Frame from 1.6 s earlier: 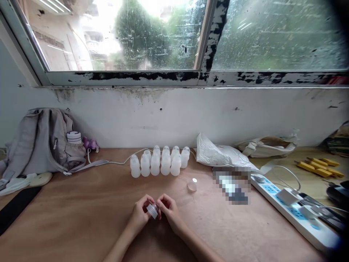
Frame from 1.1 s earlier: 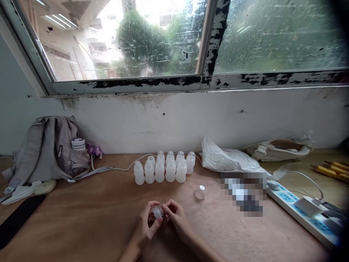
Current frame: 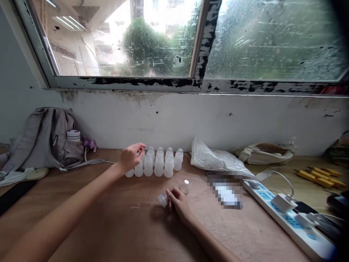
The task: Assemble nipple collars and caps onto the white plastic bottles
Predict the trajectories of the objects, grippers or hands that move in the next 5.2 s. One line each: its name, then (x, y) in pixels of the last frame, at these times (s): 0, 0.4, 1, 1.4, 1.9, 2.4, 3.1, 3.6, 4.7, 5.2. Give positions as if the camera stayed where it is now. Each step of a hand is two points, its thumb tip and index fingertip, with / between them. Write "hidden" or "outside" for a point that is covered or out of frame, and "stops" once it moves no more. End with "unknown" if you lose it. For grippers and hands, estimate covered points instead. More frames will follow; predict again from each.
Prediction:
white plastic bottle: hidden hidden hidden (139, 135) (147, 203) (153, 203) (147, 198) (145, 199) stops
left hand: (142, 151)/(145, 148) (144, 152)/(142, 149) (143, 156)/(143, 153) (139, 128)/(139, 124) (143, 196)/(148, 178) (156, 215)/(157, 199) (146, 205)/(147, 194) (145, 204)/(145, 195) stops
right hand: (167, 190)/(169, 197) (168, 191)/(170, 197) (168, 190)/(170, 198) (168, 190)/(170, 198) (170, 189)/(172, 197) (168, 190)/(170, 197) (170, 188)/(169, 192) (167, 192)/(166, 192) (166, 192)/(169, 202) (165, 196)/(169, 204)

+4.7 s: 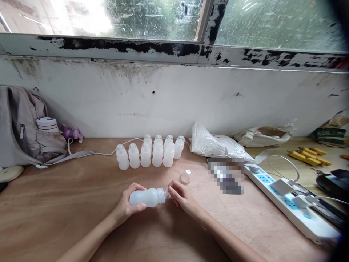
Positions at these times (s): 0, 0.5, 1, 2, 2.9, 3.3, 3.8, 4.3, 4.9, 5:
translucent nipple collar: (162, 196) (161, 196) (165, 195) (173, 211) (159, 188) (156, 185) (155, 185) (157, 189) (168, 209) (170, 211)
white plastic bottle: (145, 198) (143, 199) (148, 205) (157, 235) (145, 195) (140, 190) (139, 188) (141, 191) (149, 207) (151, 209)
clear plastic cap: (185, 177) (185, 177) (185, 177) (185, 177) (187, 174) (177, 172) (168, 181) (165, 188) (176, 210) (178, 212)
left hand: (146, 205)/(145, 193) (144, 204)/(144, 194) (147, 212)/(147, 195) (158, 236)/(168, 243) (146, 203)/(147, 188) (144, 198)/(140, 185) (143, 195)/(139, 184) (144, 198)/(141, 186) (151, 217)/(149, 198) (152, 221)/(150, 201)
right hand: (169, 187)/(172, 197) (168, 191)/(173, 199) (170, 184)/(176, 196) (167, 210)/(170, 212) (181, 176)/(181, 169) (178, 177)/(177, 170) (173, 184)/(172, 180) (169, 192)/(167, 183) (172, 182)/(166, 195) (172, 184)/(166, 199)

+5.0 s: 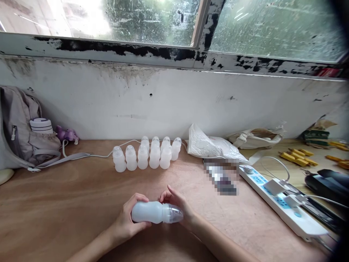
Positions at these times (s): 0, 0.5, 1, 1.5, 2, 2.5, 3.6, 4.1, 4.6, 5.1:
translucent nipple collar: (167, 213) (167, 216) (168, 219) (168, 221) (168, 208) (167, 194) (129, 117) hidden hidden hidden
white plastic bottle: (148, 212) (148, 213) (150, 217) (150, 219) (163, 219) (162, 207) (133, 131) (136, 149) stops
clear plastic cap: (175, 214) (175, 217) (175, 220) (176, 222) (177, 220) (171, 191) (128, 111) (131, 123) (134, 135) (137, 145)
left hand: (149, 224)/(147, 204) (148, 224)/(148, 205) (147, 227)/(149, 209) (145, 228)/(149, 212) (163, 233)/(170, 206) (165, 215)/(163, 195) (133, 114)/(128, 110) (139, 142)/(137, 138) (141, 143)/(138, 139) (152, 174)/(155, 169)
right hand: (169, 186)/(163, 202) (170, 186)/(165, 205) (169, 190)/(165, 209) (166, 196)/(166, 212) (165, 192)/(171, 213) (181, 165)/(169, 186) (168, 171)/(165, 181) stops

